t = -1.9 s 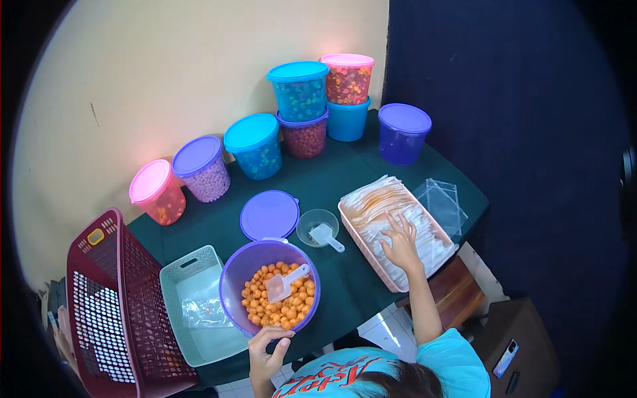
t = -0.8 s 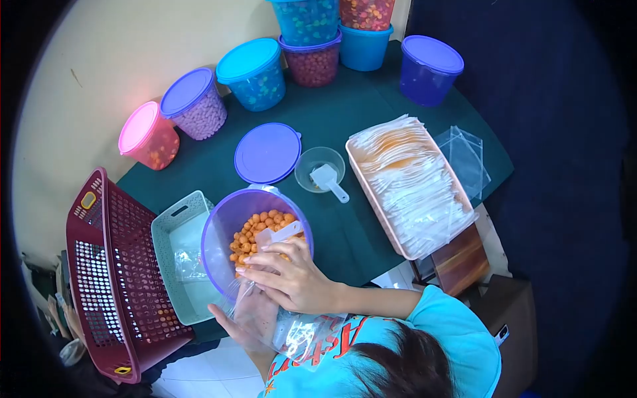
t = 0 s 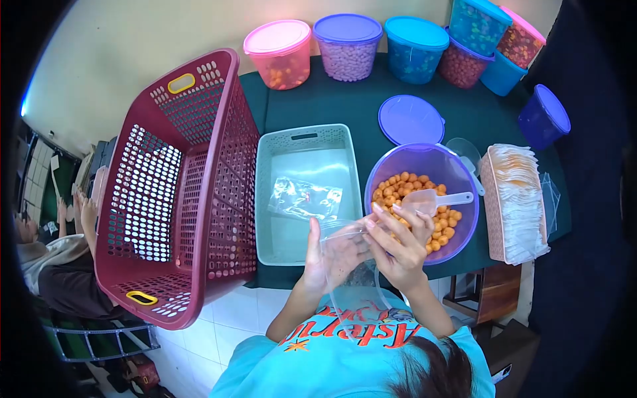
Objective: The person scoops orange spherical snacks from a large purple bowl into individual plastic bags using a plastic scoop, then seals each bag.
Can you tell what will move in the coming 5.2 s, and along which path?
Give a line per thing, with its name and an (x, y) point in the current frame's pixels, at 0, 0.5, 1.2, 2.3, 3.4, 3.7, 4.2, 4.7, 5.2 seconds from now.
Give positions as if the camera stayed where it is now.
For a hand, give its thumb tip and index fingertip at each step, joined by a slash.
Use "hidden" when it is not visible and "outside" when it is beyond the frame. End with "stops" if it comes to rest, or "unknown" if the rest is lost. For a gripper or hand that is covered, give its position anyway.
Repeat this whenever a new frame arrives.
translucent white plastic scoop: (430, 201) (430, 201) (430, 201) (424, 206) (420, 202) (442, 185) (443, 193) (446, 193) (431, 207)
clear zip pouch: (350, 267) (354, 251) (401, 277) (392, 281) (387, 263) (409, 250) (429, 234) (421, 225) (418, 240)
left hand: (304, 218)/(374, 217) (334, 247)/(371, 215) (414, 309)/(416, 226) (409, 305)/(386, 247) (403, 293)/(384, 226) (430, 268)/(402, 205) (454, 230)/(420, 177) (428, 230)/(435, 191) (432, 238)/(434, 201)
right hand: (370, 238)/(367, 226) (368, 241)/(370, 237) (428, 271)/(427, 263) (439, 207)/(441, 195) (433, 191)/(433, 192) (460, 167)/(461, 170) (455, 181)/(457, 178) (449, 188)/(452, 181) (448, 191)/(447, 186)

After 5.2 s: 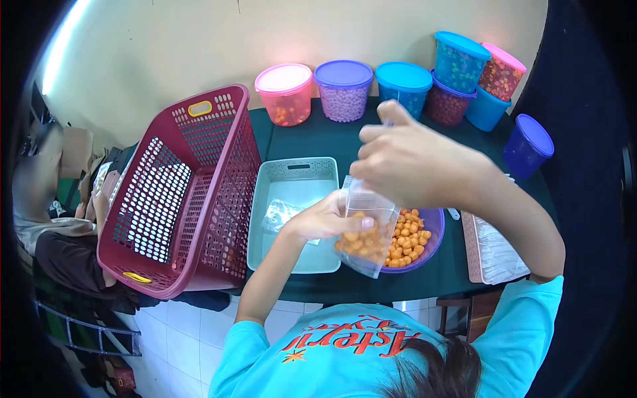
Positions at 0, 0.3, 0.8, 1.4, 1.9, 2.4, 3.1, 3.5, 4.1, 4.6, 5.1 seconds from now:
translucent white plastic scoop: (368, 198) (357, 231) (389, 187) (376, 226) (390, 187) (396, 201) (385, 210) stops
clear zip pouch: (366, 231) (353, 264) (336, 269) (339, 276) (353, 270) (366, 266) (356, 259) (354, 241) (309, 224) (312, 256) (319, 274)
left hand: (374, 225)/(383, 202) (339, 276)/(383, 254) (349, 282)/(357, 247) (296, 255)/(348, 247) (319, 234)/(370, 247) (341, 219)/(386, 232) (359, 253)/(367, 225) (389, 275)/(342, 206) (287, 253)/(271, 197) (253, 241)/(269, 222) (266, 252)/(275, 252)
right hand: (377, 182)/(378, 180) (382, 226)/(374, 223) (402, 178)/(396, 174) (382, 215)/(387, 215) (401, 170)/(411, 175) (408, 180)/(416, 179) (408, 192)/(405, 183) (395, 245)/(372, 193) (314, 244)/(303, 192) (297, 238)/(289, 223) (303, 251)/(294, 249)

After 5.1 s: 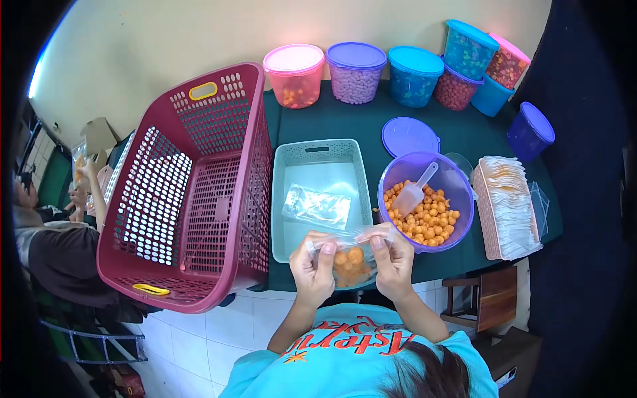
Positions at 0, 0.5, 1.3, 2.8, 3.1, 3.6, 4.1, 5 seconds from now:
clear zip pouch: (350, 261) (379, 280) (384, 313) (221, 235) stops
left hand: (329, 244)/(337, 242) (390, 284)/(391, 276) (398, 328)/(402, 322) (303, 269)/(303, 256) (325, 256)/(329, 247) (410, 229)/(410, 218) (453, 223)/(445, 216) (446, 206)/(449, 199)
right hand: (373, 239)/(359, 237) (399, 289)/(400, 277) (410, 324)/(411, 321) (289, 199)/(283, 171) (383, 257)/(373, 245) (497, 222)/(498, 215) (523, 183)/(526, 174) (534, 194)/(537, 179)

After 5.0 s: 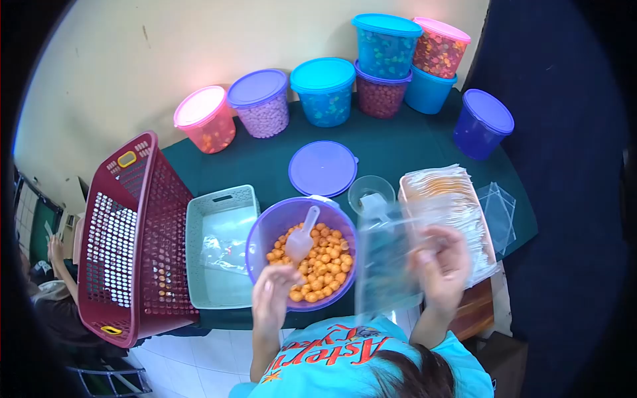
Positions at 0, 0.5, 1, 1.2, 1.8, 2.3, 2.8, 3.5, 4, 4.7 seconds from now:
translucent white plastic scoop: (302, 239) (302, 239) (302, 239) (302, 239) (302, 239) (302, 239) (302, 239) (299, 242) (289, 227) (281, 245)
clear zip pouch: (396, 259) (258, 312) (225, 328) (223, 326) (236, 329) (256, 327) (271, 327) (226, 292) (225, 280) (226, 295)
left hand: (264, 284)/(290, 267) (206, 289)/(275, 268) (193, 298)/(253, 292) (189, 298)/(251, 291) (221, 337)/(264, 304) (263, 341)/(272, 308) (283, 351)/(281, 305) (227, 315)/(230, 267) (220, 301)/(236, 260) (210, 301)/(234, 260)
right hand: (419, 257)/(426, 233) (271, 302)/(274, 288) (238, 305)/(231, 297) (239, 304)/(235, 303) (262, 327)/(256, 322) (285, 331)/(278, 329) (294, 322)/(292, 321) (307, 230)/(300, 229) (306, 228)/(304, 224) (299, 240)/(292, 235)

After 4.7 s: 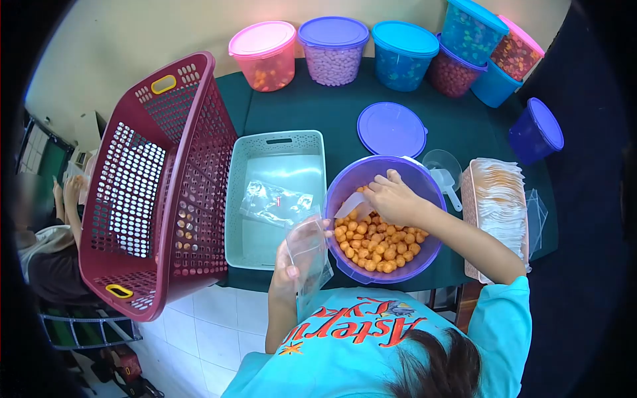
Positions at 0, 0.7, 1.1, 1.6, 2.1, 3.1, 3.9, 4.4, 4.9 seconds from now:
translucent white plastic scoop: (355, 205) (380, 243) (393, 221) (373, 217) (400, 199) (364, 189) (378, 246) (392, 195) (410, 218)
clear zip pouch: (310, 261) (297, 256) (320, 257) (351, 246) (319, 259) (297, 235) (283, 282) (330, 284) (367, 269)
left hand: (295, 270)/(316, 216) (310, 274)/(296, 218) (343, 279)/(320, 221) (374, 261)/(351, 200) (345, 278)/(312, 219) (292, 258)/(305, 206) (229, 282)/(274, 228) (283, 259)/(350, 237) (334, 223)/(399, 220)
right hand: (381, 202)/(372, 196) (398, 234)/(403, 235) (408, 201)/(410, 210) (397, 211)/(407, 203) (429, 194)/(435, 191) (384, 198)/(385, 194) (391, 232)/(401, 235) (405, 179)/(418, 188) (424, 193)/(433, 186)

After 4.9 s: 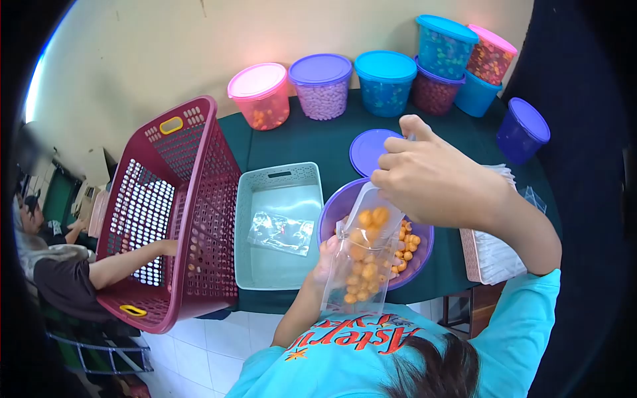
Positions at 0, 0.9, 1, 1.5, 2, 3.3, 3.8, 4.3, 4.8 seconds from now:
translucent white plastic scoop: (376, 213) (364, 231) stops
clear zip pouch: (358, 271) (366, 244) (361, 246) (352, 254) (337, 258) (306, 289) (361, 290) (412, 281) (397, 293)
left hand: (324, 231)/(385, 228) (400, 287)/(357, 202) (392, 288)/(339, 205) (395, 297)/(329, 213) (292, 244)/(310, 215) (303, 276)/(304, 272) (357, 292)/(367, 278) (397, 269)/(395, 266) (363, 290)/(368, 291)

